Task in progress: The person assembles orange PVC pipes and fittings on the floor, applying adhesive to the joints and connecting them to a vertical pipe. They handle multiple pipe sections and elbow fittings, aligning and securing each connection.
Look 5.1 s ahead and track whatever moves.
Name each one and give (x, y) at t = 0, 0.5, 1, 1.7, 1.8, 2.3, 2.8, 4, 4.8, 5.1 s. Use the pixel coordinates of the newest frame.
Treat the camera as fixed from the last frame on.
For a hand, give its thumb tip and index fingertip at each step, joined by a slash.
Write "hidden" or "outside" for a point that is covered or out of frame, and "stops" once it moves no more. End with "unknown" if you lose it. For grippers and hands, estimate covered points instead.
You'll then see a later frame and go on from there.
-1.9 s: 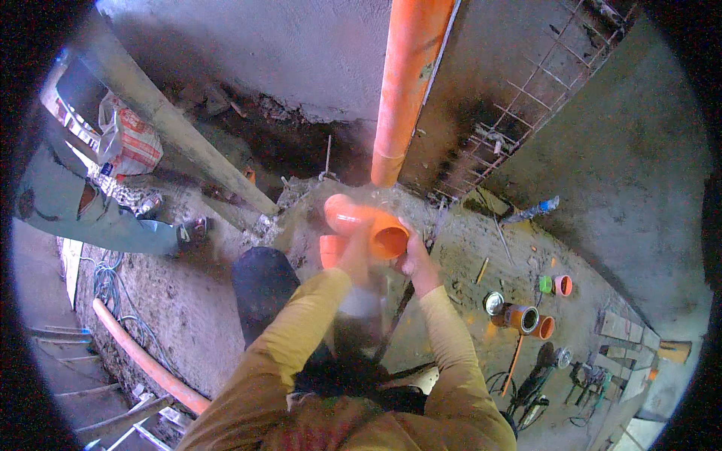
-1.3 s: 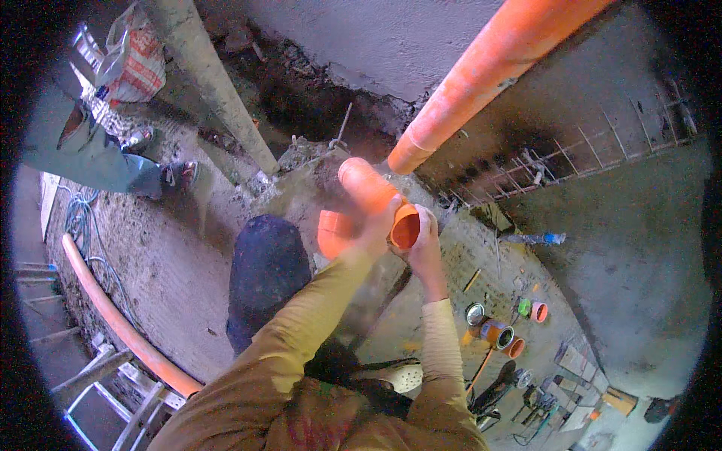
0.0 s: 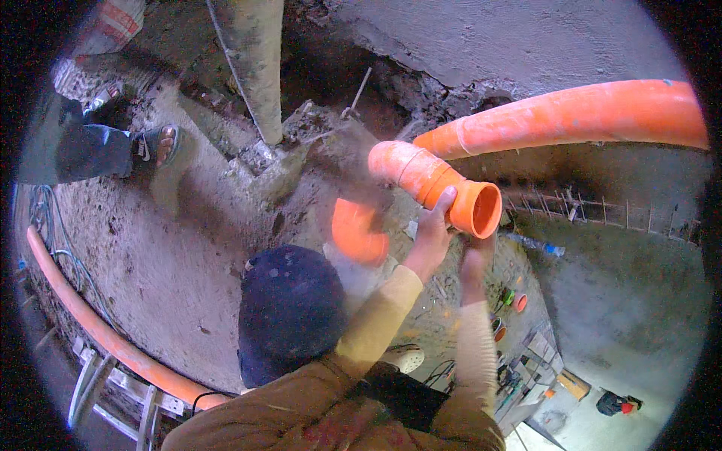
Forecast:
orange PVC multi-elbow pipe assembly: (434, 184) (472, 222) (464, 235) (462, 255) (463, 253) (455, 250) (449, 248) (455, 224) (456, 236) (474, 233)
orange PVC elbow fitting: (355, 235) (355, 235) (342, 225) (385, 194) (393, 197) (381, 192) (387, 198) (361, 201) (392, 188) (418, 169)
left hand: (450, 192)/(457, 188) (429, 245)/(410, 237) (367, 227)/(356, 235) (399, 216)/(400, 196) (407, 217)/(403, 197) (381, 203)/(397, 192) (380, 206)/(397, 194) (405, 218)/(364, 187) (424, 210)/(392, 182) (424, 189)/(427, 166)
right hand: (487, 220)/(485, 206) (483, 259)/(513, 225) (480, 277)/(510, 248) (475, 300)/(504, 267) (473, 300)/(501, 268) (468, 297)/(497, 267) (463, 293)/(492, 260) (466, 254)/(511, 213) (469, 275)/(507, 249) (481, 276)/(513, 245)

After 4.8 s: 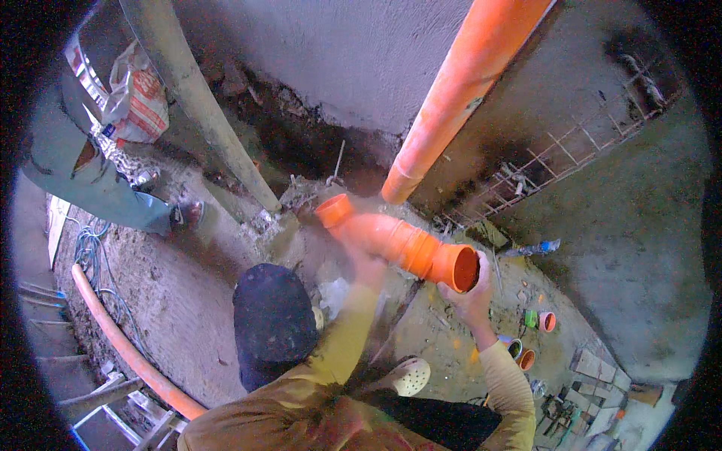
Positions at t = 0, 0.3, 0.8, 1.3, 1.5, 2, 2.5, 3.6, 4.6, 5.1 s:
orange PVC multi-elbow pipe assembly: (415, 250) (422, 239) (488, 144) (381, 118) (357, 125) (349, 136) (355, 136) (364, 145) (366, 151) (348, 149)
orange PVC elbow fitting: (337, 216) (330, 188) (335, 36) (323, 93) (327, 124) (323, 147) (327, 147) (345, 165) (342, 158) (361, 146)
left hand: (388, 238)/(353, 219) (349, 206)/(357, 192) (343, 33)/(362, 46) (320, 100)/(341, 98) (330, 131)/(345, 130) (334, 154)/(341, 151) (361, 159)/(339, 148) (367, 169)/(364, 162) (373, 165)/(370, 159) (353, 151)/(367, 159)
right hand: (438, 284)/(474, 251) (444, 280)/(477, 245) (490, 201)/(534, 163) (389, 163)/(430, 113) (369, 157)/(395, 112) (356, 162)/(385, 127) (364, 155)/(388, 122) (371, 161)/(388, 131) (383, 165)/(389, 137) (361, 179)/(373, 150)

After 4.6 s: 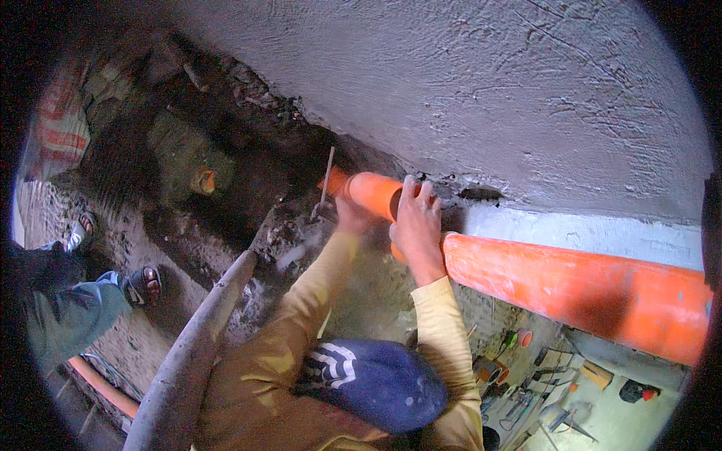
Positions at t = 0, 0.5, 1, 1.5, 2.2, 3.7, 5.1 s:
orange PVC multi-elbow pipe assembly: (378, 196) (353, 194) (348, 201) (329, 201) (337, 199) (373, 195) (379, 200)
orange PVC elbow fitting: (336, 183) (370, 185) (370, 185) (370, 185) (370, 185) (370, 185) (302, 209)
long orange PVC pipe: (570, 291) (570, 291) (570, 268) (574, 211) (552, 245) (550, 279) (540, 284)
left hand: (382, 204)/(374, 181) (358, 190)/(374, 193) (354, 200)/(359, 198) (339, 200)/(331, 197) (352, 196)/(342, 196) (391, 210)/(387, 202) (298, 222)/(294, 220)
right hand: (401, 220)/(416, 182) (375, 251)/(400, 223) (388, 247)/(409, 244) (383, 219)/(403, 205) (390, 231)/(413, 212) (382, 238)/(409, 238) (395, 231)/(412, 237)

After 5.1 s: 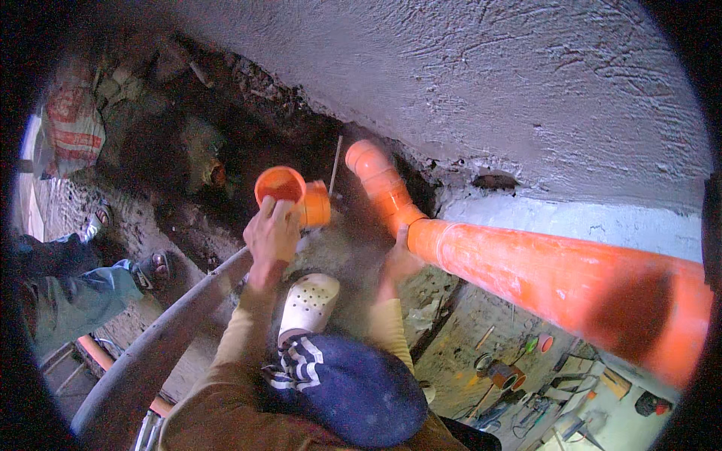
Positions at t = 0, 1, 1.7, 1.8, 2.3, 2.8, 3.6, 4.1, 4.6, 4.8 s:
orange PVC multi-elbow pipe assembly: (386, 189) (388, 190) (383, 193) (371, 189) (378, 192) (375, 192) (382, 198) stops
orange PVC elbow fitting: (296, 200) (370, 328) stops
long orange PVC pipe: (558, 284) (570, 274) (571, 243) (564, 236) (570, 236) (571, 238) (587, 242) (589, 238) (597, 243) (593, 253)
left hand: (296, 213)/(291, 212) (399, 198)/(395, 192) (394, 193)/(405, 196) (387, 191)/(403, 194) (388, 191)/(405, 191) (394, 189)/(415, 192) (403, 191)/(421, 196) (408, 195)/(424, 199) (423, 203)/(427, 199) (413, 199)/(432, 206)
right hand: (402, 223)/(422, 230) (399, 215)/(420, 213) (398, 209)/(431, 199) (393, 209)/(427, 200) (399, 205)/(430, 200) (419, 207)/(448, 204) (434, 211)/(468, 211) (434, 210)/(469, 208) (424, 216)/(457, 208) (429, 212)/(456, 205)

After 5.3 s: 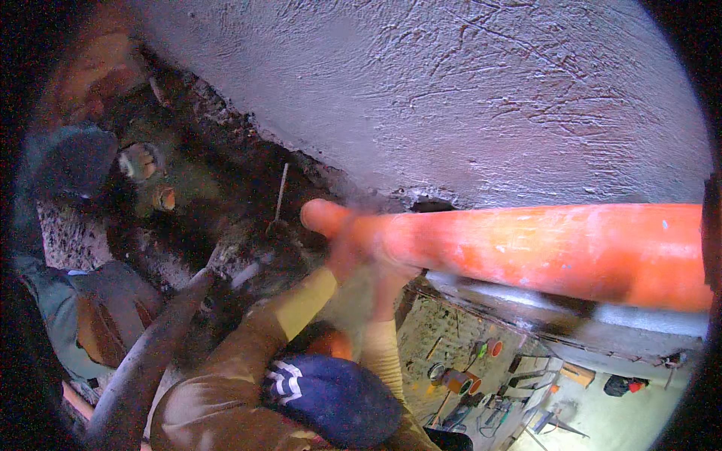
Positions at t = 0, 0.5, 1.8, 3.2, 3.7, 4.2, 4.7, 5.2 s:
orange PVC elbow fitting: (329, 344) (329, 344) (329, 344) (334, 292) (271, 205) (277, 191) (275, 194) (293, 197)
long orange PVC pipe: (536, 249) (533, 255) (543, 257) (513, 274) (513, 274) (507, 256) (508, 243) (511, 251)
left hand: (358, 223)/(372, 226) (357, 225)/(370, 225) (356, 231)/(365, 225) (275, 260)/(271, 243) (286, 211)/(282, 205) (283, 188)/(282, 188) (294, 193)/(306, 193) (304, 197)/(325, 194)
right hand: (372, 235)/(394, 228) (372, 240)/(389, 231) (373, 255)/(403, 243) (349, 305)/(336, 297) (342, 277)/(356, 265) (352, 237)/(377, 238) (363, 217)/(396, 223) (370, 222)/(398, 228)

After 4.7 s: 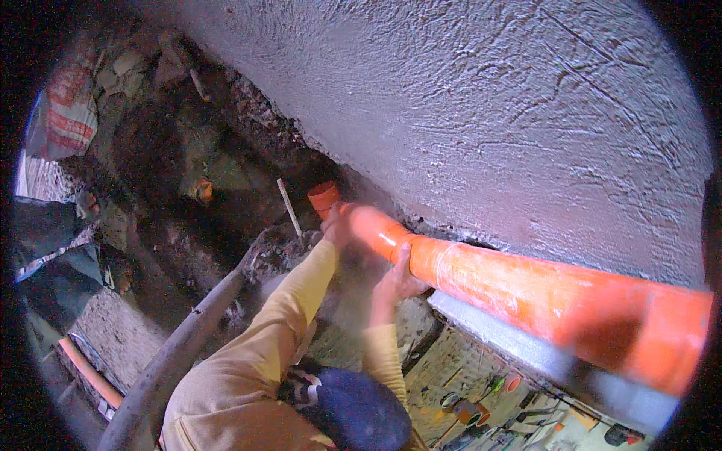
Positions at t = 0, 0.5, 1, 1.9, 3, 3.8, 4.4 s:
orange PVC multi-elbow pipe assembly: (378, 231) (378, 231) (378, 231) (378, 231) (378, 231) (378, 231) (376, 264)
orange PVC elbow fitting: (326, 201) (344, 208) (341, 201) (345, 212) (348, 205) (348, 205) (339, 200)
long orange PVC pipe: (553, 304) (553, 312) (557, 324) (547, 323) (545, 309) (540, 360) (542, 350)
left hand: (345, 203)/(358, 204) (355, 209)/(377, 209) (345, 202)/(365, 207) (351, 211)/(367, 217) (366, 212)/(374, 211) (352, 212)/(350, 220) (362, 229)/(354, 227)
right hand: (413, 245)/(445, 255) (419, 251)/(446, 260) (400, 252)/(428, 251) (418, 262)/(450, 269) (423, 253)/(456, 263) (393, 278)/(423, 282) (379, 277)/(414, 271)

